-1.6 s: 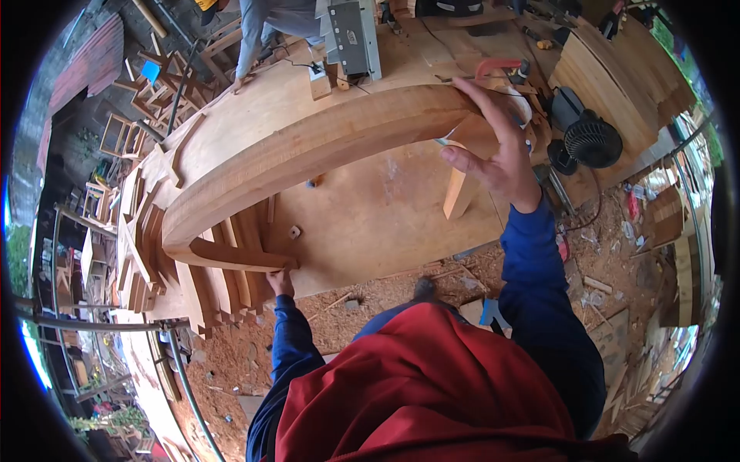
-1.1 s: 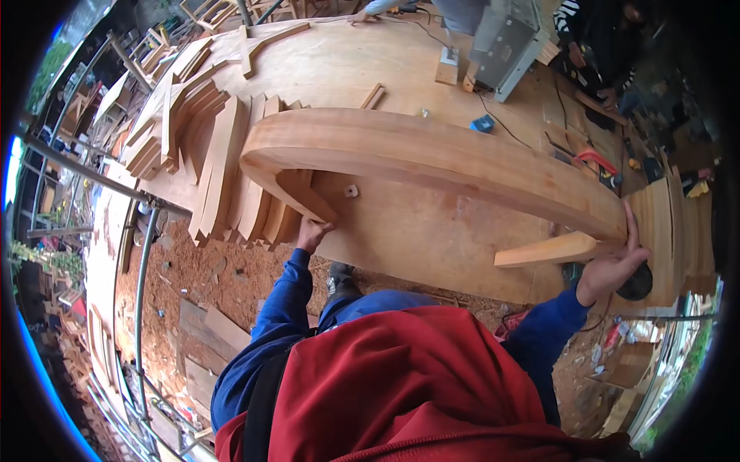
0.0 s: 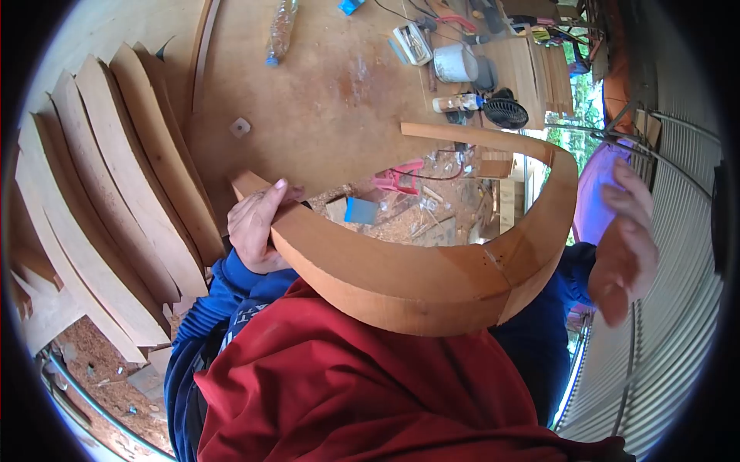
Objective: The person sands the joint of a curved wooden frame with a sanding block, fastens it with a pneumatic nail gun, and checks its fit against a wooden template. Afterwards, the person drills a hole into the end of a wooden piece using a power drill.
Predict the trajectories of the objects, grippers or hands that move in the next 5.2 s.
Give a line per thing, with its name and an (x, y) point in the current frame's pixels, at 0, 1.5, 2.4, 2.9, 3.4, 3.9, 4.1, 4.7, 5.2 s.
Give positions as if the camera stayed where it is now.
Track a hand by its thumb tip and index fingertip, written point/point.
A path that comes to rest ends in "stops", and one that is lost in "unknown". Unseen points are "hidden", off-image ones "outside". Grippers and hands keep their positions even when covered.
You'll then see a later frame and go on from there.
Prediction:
U-shaped wooden frame: (462, 295) (456, 92) outside outside outside outside outside outside outside
left hand: (316, 230)/(284, 182) (397, 285)/(315, 209) (325, 444)/(323, 442) outside outside outside outside outside outside
right hand: (633, 323)/(659, 213) (454, 137)/(467, 109) (297, 374)/(284, 365) (253, 440)/(241, 437) outside outside outside outside outside

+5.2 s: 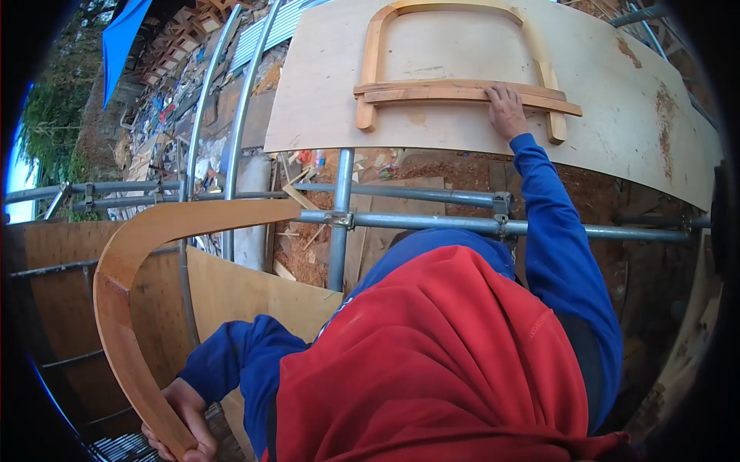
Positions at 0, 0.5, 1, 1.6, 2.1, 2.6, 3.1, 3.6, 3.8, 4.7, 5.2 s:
U-shaped wooden frame: (141, 387) (132, 319) (130, 285) (126, 259) (126, 260) (122, 255) (100, 224) (140, 148) (160, 96) hidden outside
curved wooden slat: (460, 85) (460, 85) (460, 85) (460, 87) (462, 86) (463, 80) (529, 19) (604, 127) (606, 122) (606, 131) (606, 131)
curved wooden slat: (468, 95) (468, 95) (468, 95) (470, 94) (470, 90) (467, 83) (528, 23) (603, 127) stops
left hand: (202, 460)/(167, 451) (186, 408)/(159, 398) (174, 383)/(147, 368) (167, 370)/(141, 355) (158, 366)/(139, 350) (145, 353)/(135, 347) (87, 268)/(86, 266) (99, 189)/(89, 172) (89, 161)/(82, 124) (217, 24)/(123, 23) (348, 65)/(337, 60)
right hand: (494, 106)/(487, 88) (486, 100)/(477, 73) (484, 91)/(478, 74) (489, 95)/(479, 76) (485, 91)/(481, 83) (489, 84)/(480, 76) (554, 67)/(554, 54) (609, 149)/(622, 149) (608, 121)/(620, 116) (566, 132)/(593, 126) (551, 122)/(559, 111)

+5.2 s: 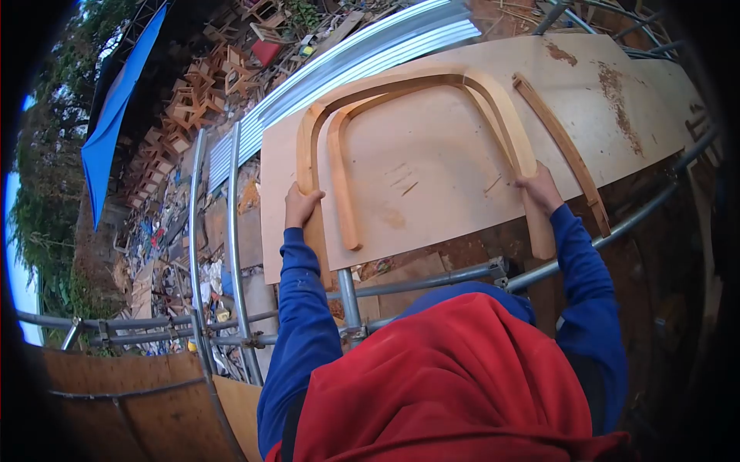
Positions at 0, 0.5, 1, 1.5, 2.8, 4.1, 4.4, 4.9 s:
curved wooden slat: (567, 144) (567, 144) (567, 144) (574, 159) (423, 181) (441, 172) stops
left hand: (320, 194)/(309, 190) (339, 167)/(333, 165) (341, 171)/(330, 168) (309, 206)/(298, 205) (348, 236)/(314, 224) (340, 215)/(333, 204) (336, 215)/(331, 204) (335, 224)/(321, 212)
right hand: (517, 182)/(521, 166) (501, 132)/(504, 125) (503, 139)/(512, 129) (569, 161)/(585, 151) (462, 185)/(451, 169) (528, 152)/(541, 137) (523, 159)/(534, 144) (555, 156)/(570, 138)

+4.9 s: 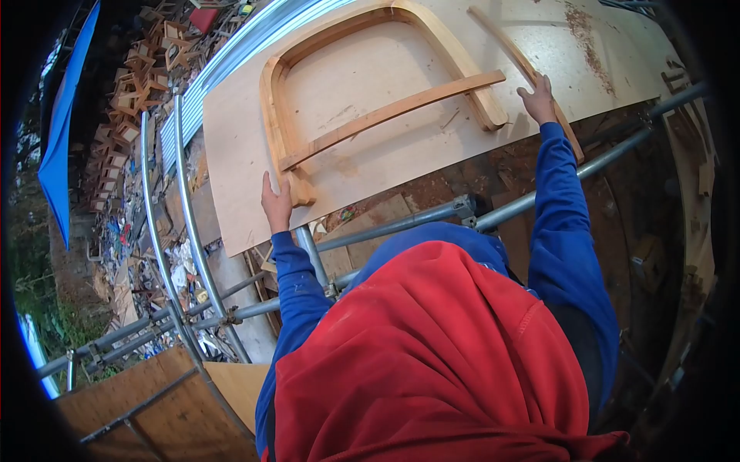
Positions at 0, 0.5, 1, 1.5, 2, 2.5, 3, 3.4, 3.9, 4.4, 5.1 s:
curved wooden slat: (532, 76) (527, 53) (386, 140) (385, 140) (394, 134) (392, 132) (383, 135) (377, 138) (382, 136) (374, 140) (379, 129)
left hand: (283, 182)/(266, 172) (278, 200)/(268, 191) (254, 196)/(252, 191) (300, 189)/(277, 182) (302, 189)/(286, 182) (304, 190)/(285, 182) (295, 188)/(282, 180) (321, 182)/(289, 151) (315, 170)/(306, 151) (316, 172)/(297, 144) (302, 185)/(280, 182)
right hand: (519, 89)/(536, 71) (559, 103)/(566, 103) (469, 132)/(466, 114) (448, 128)/(444, 107) (485, 118)/(525, 104) (483, 119)/(505, 96) (484, 123)/(506, 94) (474, 122)/(460, 75) (469, 110)/(461, 85) (470, 115)/(467, 74) (476, 115)/(491, 105)

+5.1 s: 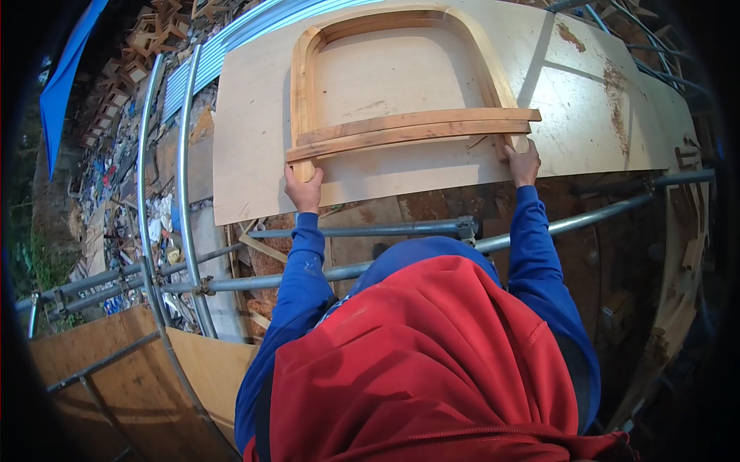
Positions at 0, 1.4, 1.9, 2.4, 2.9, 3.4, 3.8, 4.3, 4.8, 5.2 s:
U-shaped wooden frame: (376, 15) (383, 10) (385, 34) stops
U-shaped wooden frame: (378, 25) (383, 22) (386, 49) stops
left hand: (316, 168)/(294, 160) (316, 168)/(288, 161) (333, 253)/(317, 210) outside outside outside unknown
right hand: (505, 145)/(520, 139) (503, 142)/(520, 142) (536, 256)/(550, 256) (489, 335)/(493, 333) (485, 383)/(485, 383) (459, 403)/(460, 400) (486, 420)/(485, 416) (539, 432)/(538, 430) (601, 450)/(601, 449) unknown

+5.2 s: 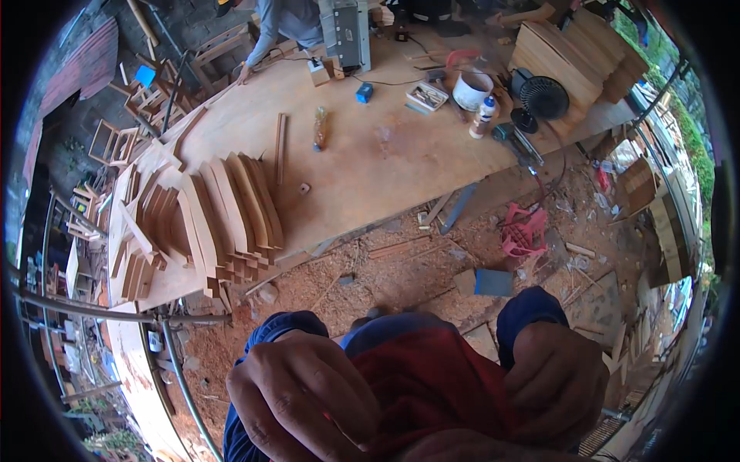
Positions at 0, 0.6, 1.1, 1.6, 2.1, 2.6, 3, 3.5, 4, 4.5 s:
thick curved wooden piece: (202, 222) (202, 222) (202, 222) (202, 222) (202, 222) (202, 222) (202, 222) (193, 206) (294, 112) (371, 165)
left hand: outside (329, 438)/(333, 432) (197, 325)/(219, 346) (191, 425)/(203, 403) (245, 214)/(234, 200) (295, 191)/(283, 187) (264, 201)/(253, 203) (205, 218)/(189, 226) (313, 148)/(293, 139) (364, 186)/(357, 178)
right hand: (543, 440)/(537, 447) outside/(508, 455) (503, 435)/(517, 432) (450, 438)/(489, 439) (424, 262)/(429, 248) (433, 190)/(425, 179) (446, 175)/(437, 166) (415, 164)/(414, 156) (425, 171)/(426, 164) (556, 98)/(557, 94)

